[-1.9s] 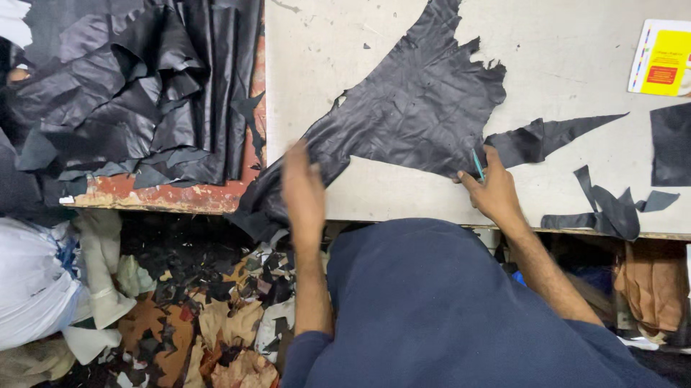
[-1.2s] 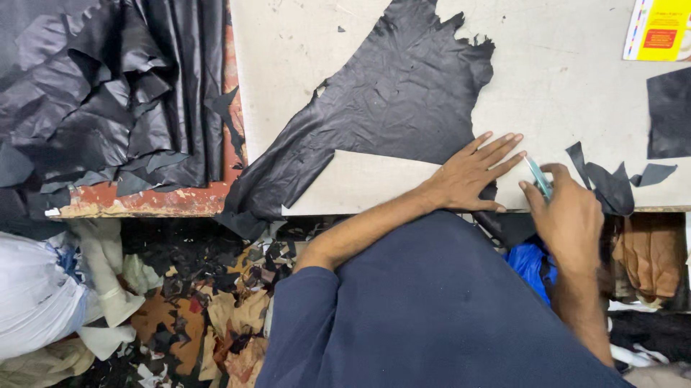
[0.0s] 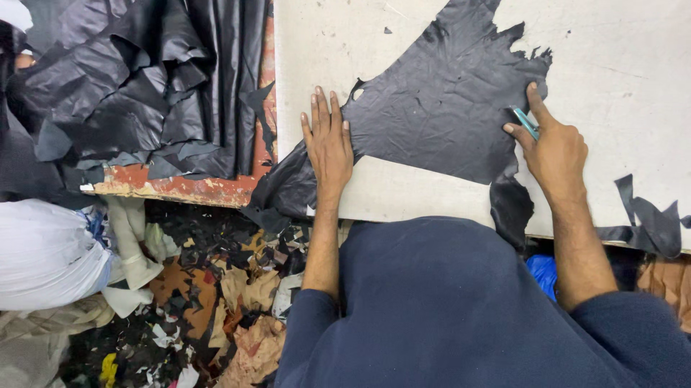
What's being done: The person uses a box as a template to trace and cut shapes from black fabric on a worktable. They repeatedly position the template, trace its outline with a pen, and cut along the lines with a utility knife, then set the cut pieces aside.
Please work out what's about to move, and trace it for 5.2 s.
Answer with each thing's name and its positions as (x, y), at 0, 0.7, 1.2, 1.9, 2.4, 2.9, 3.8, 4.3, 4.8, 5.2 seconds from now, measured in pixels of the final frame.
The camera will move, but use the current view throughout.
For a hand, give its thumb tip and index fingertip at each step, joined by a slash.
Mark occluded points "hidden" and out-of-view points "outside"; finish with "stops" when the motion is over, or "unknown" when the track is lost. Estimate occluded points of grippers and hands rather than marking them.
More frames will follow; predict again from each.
large irregular black leather piece: (443, 113) (456, 119) stops
teal utility knife: (526, 123) outside outside (575, 154) (518, 179) (487, 159) (480, 183) (486, 183) (488, 180) (512, 143)
cream cardboard template: hidden outside outside (494, 92) (452, 157) (422, 140) (420, 145) (427, 148) stops
left hand: (345, 123)/(331, 93) (347, 121)/(333, 91) (348, 119)/(334, 90) (346, 116)/(330, 88) (347, 117)/(341, 95) (379, 151)/(374, 129) (373, 154)/(366, 125) (376, 155)/(372, 132) (405, 152)/(384, 134) (455, 153)/(442, 107)
right hand: (502, 130)/(529, 87) outside outside (551, 151)/(570, 128) (501, 179)/(516, 159) (473, 160)/(489, 144) (477, 182)/(479, 168) (481, 181)/(483, 170) (482, 180)/(483, 168) (515, 153)/(520, 138)

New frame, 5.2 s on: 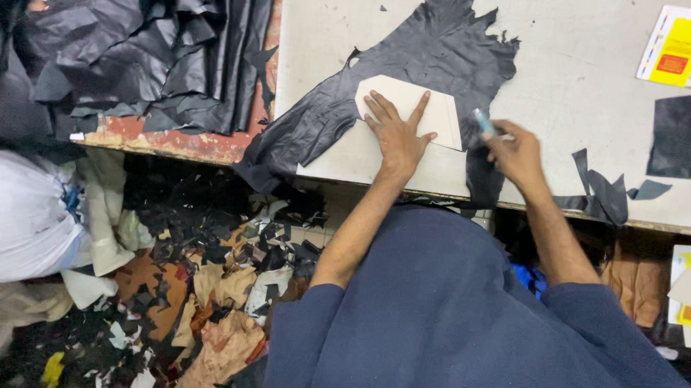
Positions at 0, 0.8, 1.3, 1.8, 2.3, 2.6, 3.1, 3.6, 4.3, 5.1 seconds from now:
teal utility knife: (485, 124) (375, 67) (391, 68) (409, 78) (467, 99) (463, 139) (446, 168) (373, 112) (384, 143) (546, 100)
left hand: (435, 133)/(425, 88) (435, 125)/(424, 88) (432, 128)/(425, 88) (433, 131)/(423, 91) (433, 133)/(426, 92) (431, 134)/(447, 98) (418, 99)/(419, 97) (416, 107)/(421, 104) (422, 105)/(423, 102) (399, 106)/(392, 82)
right hand: (487, 132)/(492, 120) (389, 68)/(372, 60) (407, 71)/(390, 63) (421, 86)/(408, 74) (478, 112)/(469, 98) (464, 154)/(465, 134) (438, 175)/(447, 160) (372, 116)/(377, 99) (390, 156)/(385, 137) (537, 111)/(551, 94)

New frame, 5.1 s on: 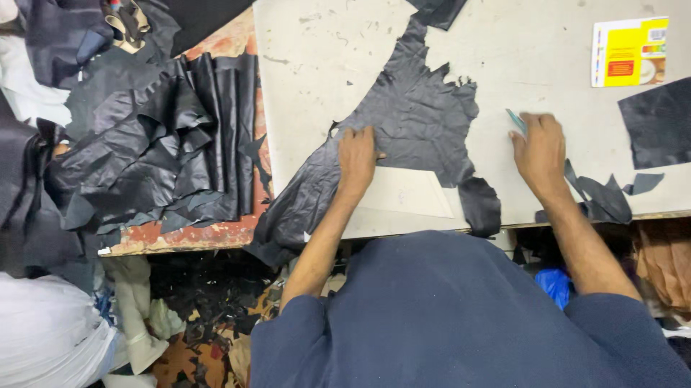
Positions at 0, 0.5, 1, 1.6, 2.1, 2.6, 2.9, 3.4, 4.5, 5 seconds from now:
teal utility knife: (517, 122) (547, 133) stops
cream cardboard template: (402, 192) (402, 192) (402, 192) (402, 192) (402, 192) (402, 192) (402, 192) (402, 192) (413, 226) (632, 347)
black leather cut panel: (408, 153) (408, 155) (359, 127) (359, 144) (390, 62) outside outside hidden hidden hidden
black leather cut panel: (438, 11) outside (400, 9) (360, 138) (389, 57) outside outside hidden hidden hidden
left hand: (385, 154)/(373, 136) (383, 158)/(376, 149) (343, 126)/(331, 112) (328, 132)/(316, 125) (384, 24)/(389, 7) outside outside (261, 181)/(270, 112) outside outside/(359, 371)
right hand: (512, 132)/(520, 116) (448, 8)/(427, 1) (402, 15)/(400, 5) (392, 181)/(377, 154) (463, 146)/(462, 132) (533, 153)/(531, 144) (525, 150)/(522, 141) (483, 181)/(480, 165) (440, 236)/(446, 215) (622, 329)/(632, 334)

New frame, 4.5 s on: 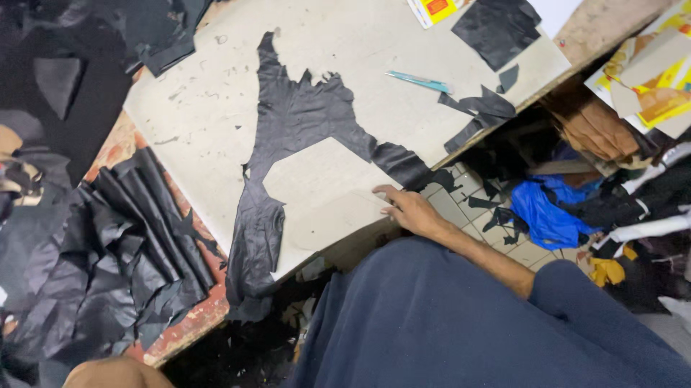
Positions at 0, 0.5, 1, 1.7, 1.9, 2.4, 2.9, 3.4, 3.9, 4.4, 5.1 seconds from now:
large irregular black leather piece: (300, 116) (300, 116) (300, 116) (300, 116) (300, 116) (300, 116) (288, 112) (282, 121) (321, 117) (333, 118) (363, 138)
teal utility knife: (421, 82) (421, 82) (421, 82) (421, 82) (421, 82) (399, 76) (281, 157) (270, 147) (340, 93) (379, 105) (359, 126)
cream cardboard template: (348, 213) (582, 210) outside (668, 73) (668, 73) hidden hidden hidden hidden hidden hidden
left hand: outside outside/(193, 333) outside/(462, 297) (330, 260)/(356, 168) (439, 197)/(418, 178) (311, 239)/(299, 233) (249, 271)/(238, 275) (220, 262)/(204, 256) (232, 177)/(209, 185) (236, 204)/(233, 200) (217, 170)/(204, 156)
right hand: (385, 209)/(381, 190) (577, 201)/(588, 200) (625, 103)/(617, 104) (501, 125)/(497, 113) (460, 114)/(454, 100) (408, 81)/(409, 73) (289, 161)/(277, 153) (272, 161)/(282, 155) (341, 106)/(351, 102) (376, 114)/(382, 117) (358, 137)/(364, 131)

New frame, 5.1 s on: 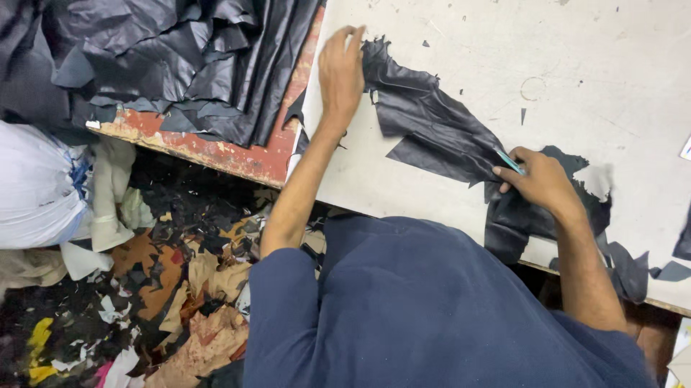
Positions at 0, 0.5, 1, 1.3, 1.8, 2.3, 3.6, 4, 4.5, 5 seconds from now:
large irregular black leather piece: (502, 178) (515, 179) (511, 172) (503, 173) (506, 187) (518, 181) (515, 199) (501, 187) (575, 298) (542, 143)
teal utility knife: (510, 163) (571, 165) (572, 143) (497, 139) (462, 152) (548, 115) (470, 256) (547, 230) outside (560, 224)
left hand: (363, 60)/(369, 36) (457, 193)/(463, 133) (428, 193)/(434, 176) (421, 185)/(427, 176) (428, 206)/(432, 198) (420, 208)/(423, 201) (397, 157)/(388, 153) (391, 152)/(403, 125) (467, 233)/(471, 232) (459, 114)/(444, 111)
right hand: (496, 170)/(506, 169) (547, 178)/(553, 170) (562, 155)/(569, 149) (503, 146)/(500, 133) (459, 159)/(443, 154) (519, 130)/(506, 124) (466, 273)/(461, 249) (520, 232)/(548, 213) outside/(688, 300) (547, 227)/(558, 203)

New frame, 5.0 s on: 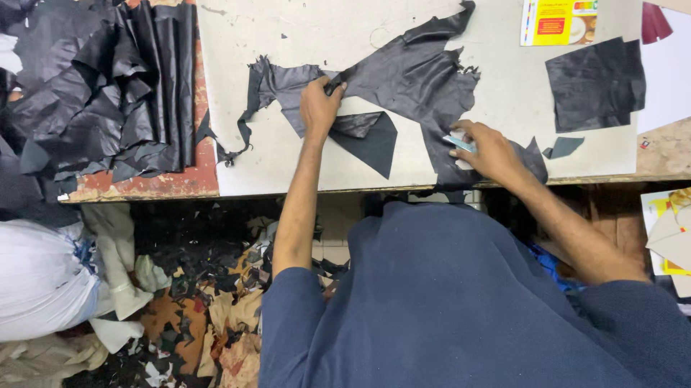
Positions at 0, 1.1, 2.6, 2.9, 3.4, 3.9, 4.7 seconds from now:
large irregular black leather piece: (416, 81) (420, 75) (436, 118) (431, 113) (437, 106) (443, 111) (446, 109)
teal utility knife: (460, 143) (586, 81) (497, 142) (446, 127) (391, 128) (548, 145) (399, 102)
left hand: (343, 83)/(333, 86) (338, 84)/(328, 87) (353, 109)/(343, 112) stops
right hand: (454, 150)/(456, 127) (531, 93)/(524, 87) (483, 150)/(505, 141) (451, 137)/(446, 123) (397, 133)/(390, 127) (533, 148)/(518, 137) (407, 108)/(401, 100)

